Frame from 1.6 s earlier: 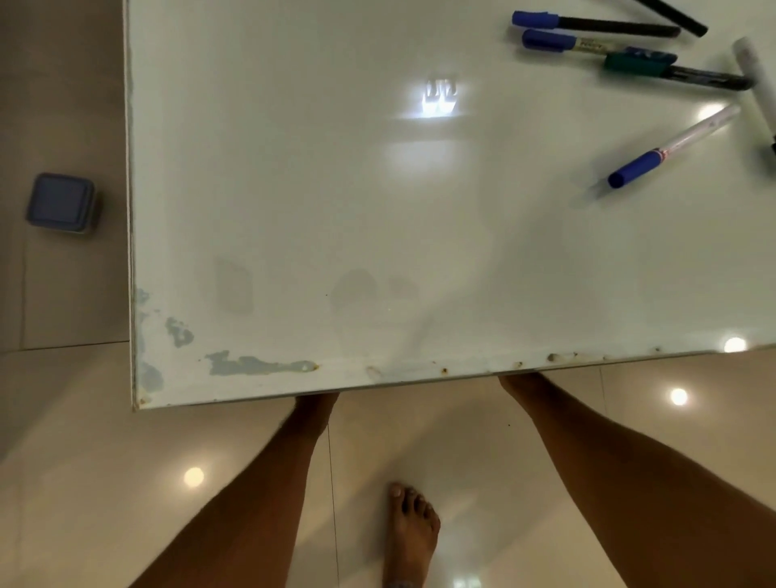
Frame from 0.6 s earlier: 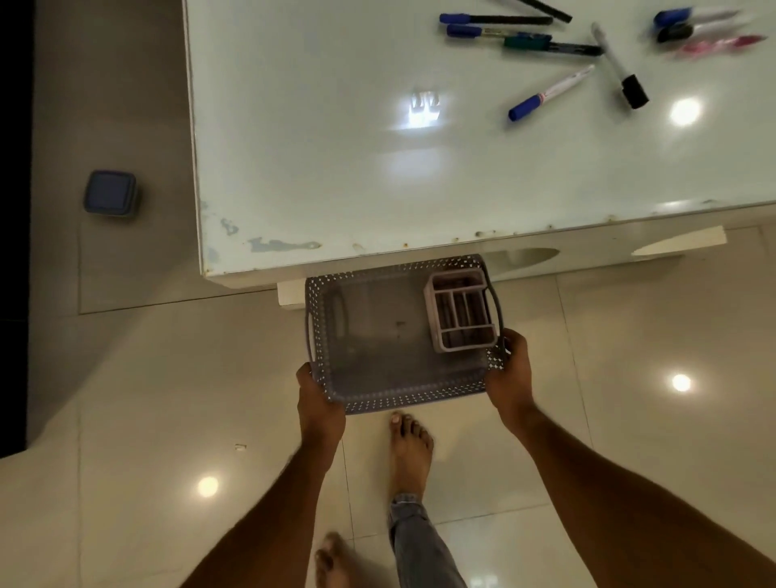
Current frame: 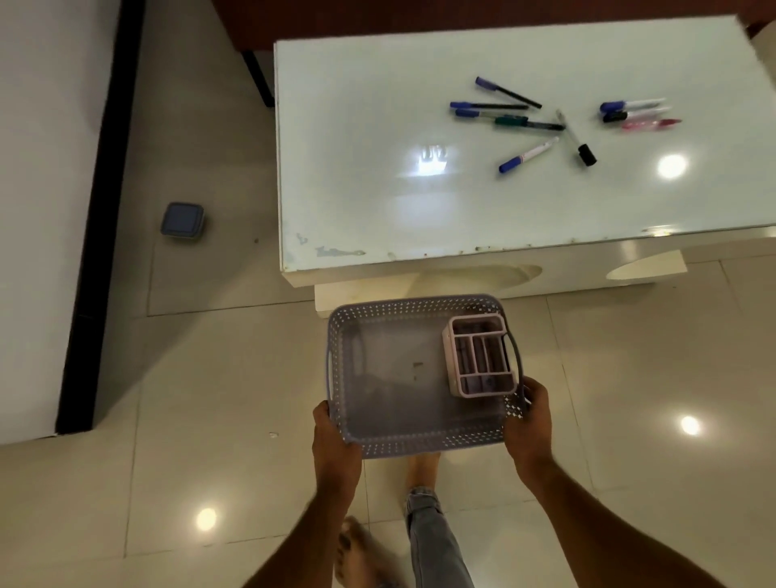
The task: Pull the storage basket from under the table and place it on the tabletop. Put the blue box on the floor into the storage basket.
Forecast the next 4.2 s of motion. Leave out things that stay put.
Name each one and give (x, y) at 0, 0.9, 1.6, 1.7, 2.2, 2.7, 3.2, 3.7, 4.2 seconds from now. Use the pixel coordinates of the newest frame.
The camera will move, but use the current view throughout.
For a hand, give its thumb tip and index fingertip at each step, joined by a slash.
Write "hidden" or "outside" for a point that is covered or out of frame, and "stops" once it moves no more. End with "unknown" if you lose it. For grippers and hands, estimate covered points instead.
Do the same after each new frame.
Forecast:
gray perforated storage basket: (422, 376) (390, 206) (387, 183) (390, 184) (429, 199) stops
dark blue square box: (183, 221) (183, 221) (183, 221) (183, 221) (183, 221) (183, 221) (183, 221) (183, 212) (168, 126)
left hand: (357, 418)/(340, 400) (302, 233)/(290, 210) (303, 200)/(290, 174) (303, 201)/(280, 174) (182, 140)/(169, 143) (74, 155)/(59, 159) (133, 197)/(129, 211) (163, 201)/(161, 214) (137, 119)/(134, 122)
right hand: (496, 402)/(514, 382) (480, 202)/(489, 177) (468, 166)/(479, 150) (472, 168)/(492, 145) (252, 113)/(243, 58) (141, 155)/(134, 119) (180, 209)/(202, 194) (181, 211)/(186, 194) (171, 121)/(182, 92)

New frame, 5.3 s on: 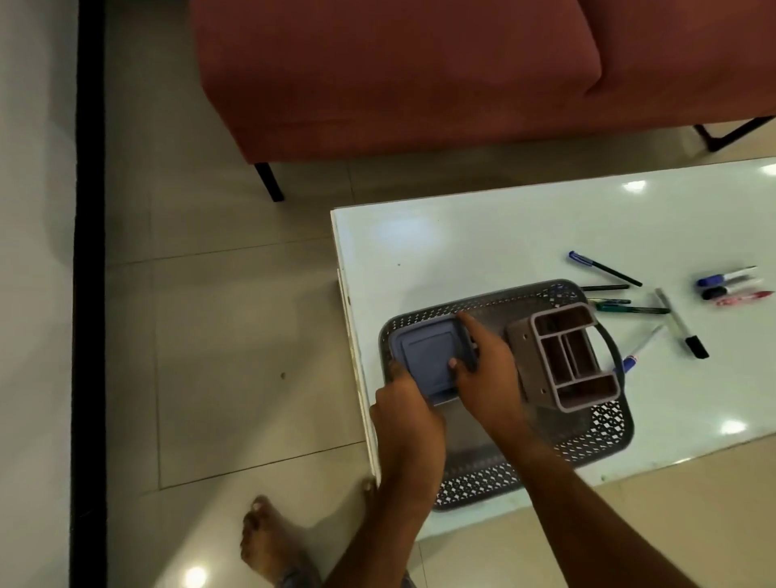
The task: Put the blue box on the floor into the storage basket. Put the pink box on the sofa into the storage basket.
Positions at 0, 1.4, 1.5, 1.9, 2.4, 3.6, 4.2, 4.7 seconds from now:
dark blue square box: (433, 359) hidden hidden hidden hidden hidden (445, 344) (445, 344)
small pink box: outside outside outside outside outside (494, 13) (546, 128) (551, 269)
left hand: (418, 387)/(400, 354) (327, 139)/(294, 90) (315, 78)/(286, 22) outside outside outside (566, 95)/(572, 104) (584, 232)/(595, 245)
right hand: (453, 365)/(463, 314) (355, 180)/(386, 129) (346, 114)/(378, 59) outside outside (475, 10)/(521, 7) (523, 110)/(573, 123) (524, 239)/(576, 273)

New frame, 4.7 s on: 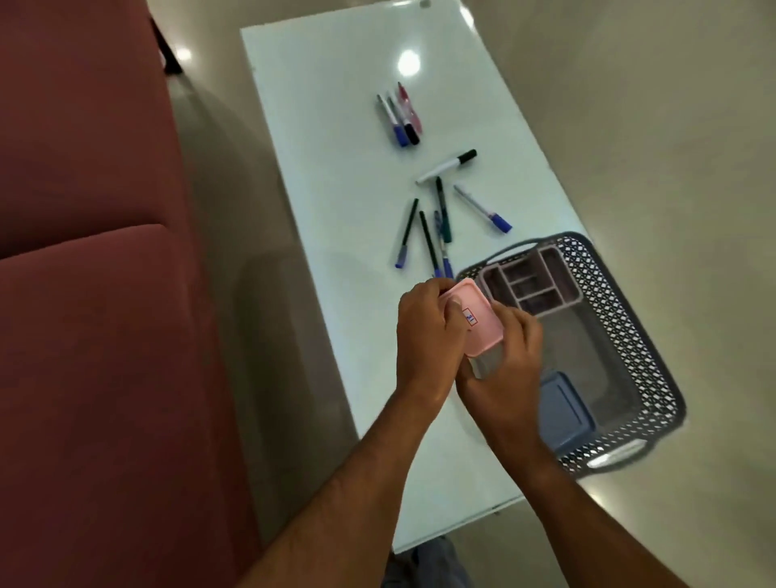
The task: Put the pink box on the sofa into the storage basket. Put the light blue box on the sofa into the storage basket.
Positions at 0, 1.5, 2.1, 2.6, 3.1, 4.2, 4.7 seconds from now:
small pink box: (470, 318) (524, 350) stops
light blue box with teal base: outside outside outside outside outside (13, 204) (308, 218)
left hand: (450, 298)/(454, 283) (519, 351)/(505, 349) (419, 330)/(412, 327) (120, 297)/(109, 290) outside (19, 216)/(29, 223) (316, 244)/(308, 246)
right hand: (455, 354)/(495, 308) (524, 360)/(523, 331) (449, 348)/(451, 346) (107, 294)/(113, 260) outside (53, 225)/(76, 186) (355, 225)/(355, 196)

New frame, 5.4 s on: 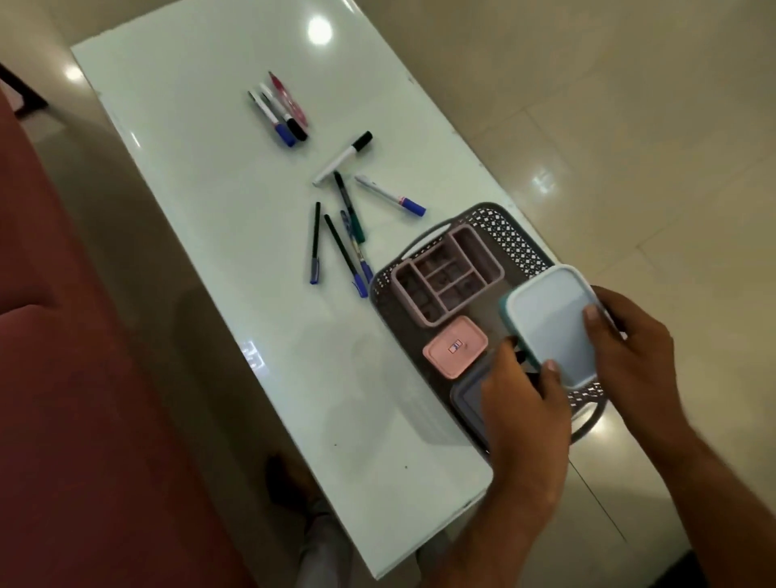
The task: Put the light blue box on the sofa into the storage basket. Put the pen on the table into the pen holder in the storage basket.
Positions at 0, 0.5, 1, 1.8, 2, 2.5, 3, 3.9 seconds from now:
small pink box: (456, 347) (456, 347) (456, 347) (456, 347) (456, 347) (468, 326) (474, 325) hidden
light blue box with teal base: (558, 325) (555, 336) (554, 339) (557, 345) (564, 343) stops
left hand: (548, 358)/(528, 334) (567, 380)/(516, 333) (559, 391)/(517, 338) (539, 452)/(502, 374) (501, 412)/(458, 353) (470, 352)/(454, 318) (474, 365)/(459, 321) (311, 182)/(312, 170)
right hand: (592, 312)/(579, 295) (581, 326)/(576, 314) (571, 330)/(578, 307) (539, 385)/(560, 321) (521, 363)/(529, 316) (477, 359)/(466, 324) (487, 365)/(474, 321) (373, 185)/(378, 165)

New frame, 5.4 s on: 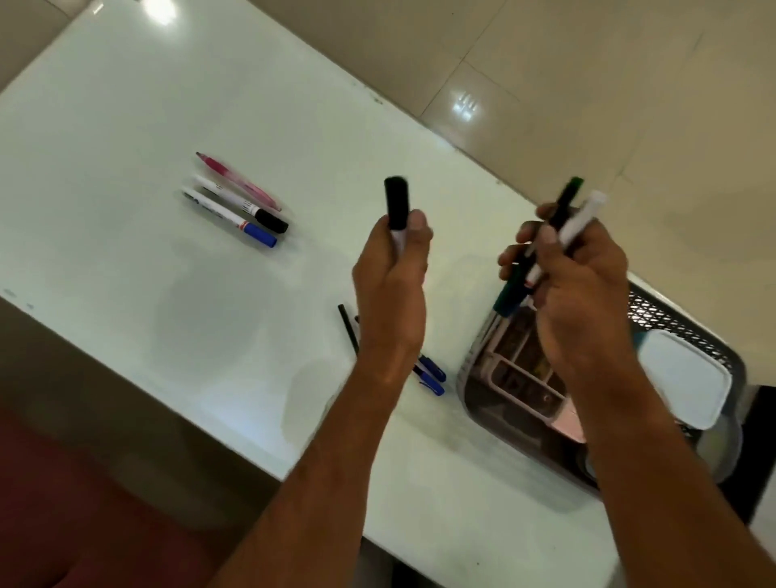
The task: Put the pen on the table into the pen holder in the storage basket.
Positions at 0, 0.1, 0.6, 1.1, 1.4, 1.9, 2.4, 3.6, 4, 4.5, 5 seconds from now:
white marker with black cap: (398, 224) (467, 196) (582, 252) (568, 281) (561, 284) (547, 287) stops
green pen and blue-capped marker bunch: (552, 242) (621, 259) (647, 293) (611, 311) (611, 313) (603, 317) (596, 320) stops
white marker with blue cap: (230, 218) (230, 218) (230, 218) (230, 218) (230, 218) (230, 218) (230, 218) (220, 163) (386, 211) (534, 339) (535, 400)
pink pen and black-capped marker bunch: (240, 194) (240, 194) (240, 194) (240, 194) (240, 194) (240, 194) (240, 194) (279, 182) (493, 258) (615, 423) (617, 410)
left hand: (420, 214)/(440, 239) (481, 208)/(511, 225) (576, 272)/(600, 241) (585, 277)/(593, 264) (580, 280)/(587, 261) (499, 249)/(497, 208) (190, 208)/(179, 196) (220, 172)/(233, 176) (369, 170)/(399, 210) (544, 309)/(557, 351) (537, 336)/(543, 369)
right hand: (555, 233)/(547, 215) (616, 253)/(627, 230) (622, 298)/(640, 280) (596, 314)/(621, 283) (589, 316)/(618, 282) (591, 263)/(625, 227) (245, 202)/(262, 157) (282, 208)/(283, 191) (440, 233)/(433, 245) (631, 375)/(598, 397) (598, 373)/(590, 388)

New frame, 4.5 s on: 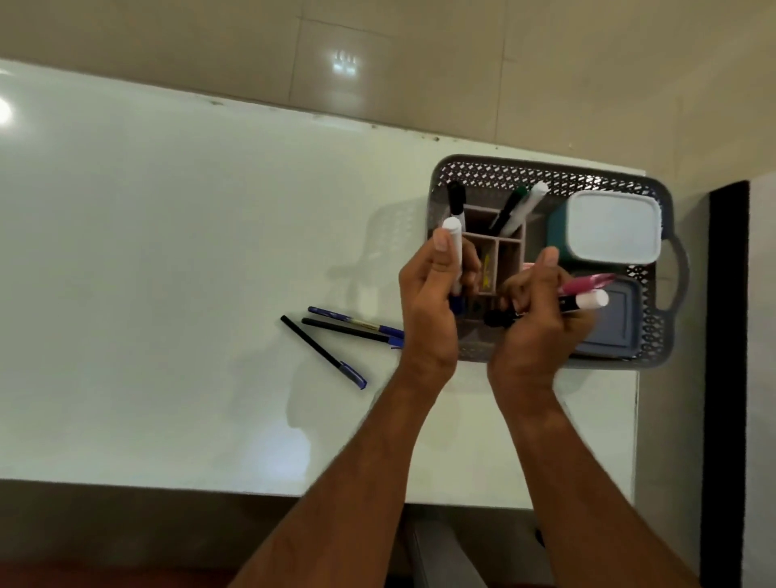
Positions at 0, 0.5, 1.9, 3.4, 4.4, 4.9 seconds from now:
white marker with blue cap: (453, 261) (488, 314) stops
pink pen and black-capped marker bunch: (558, 298) (562, 285) (523, 308) stops
black pen with blue cap: (324, 353) (324, 353) (323, 351) (454, 203) (449, 229) (455, 232)
pair of blue-capped pens: (354, 327) (354, 327) (330, 319) (573, 238) (534, 237) (532, 235)
left hand: (443, 230)/(478, 262) (458, 256)/(482, 281) (301, 327)/(305, 352) (461, 216)/(451, 195) (453, 235)/(448, 227) (437, 222)/(423, 211)
right hand: (549, 250)/(532, 284) (531, 261)/(526, 278) (356, 328)/(342, 297) (550, 237)/(591, 221) (529, 249)/(550, 228) (564, 239)/(583, 228)

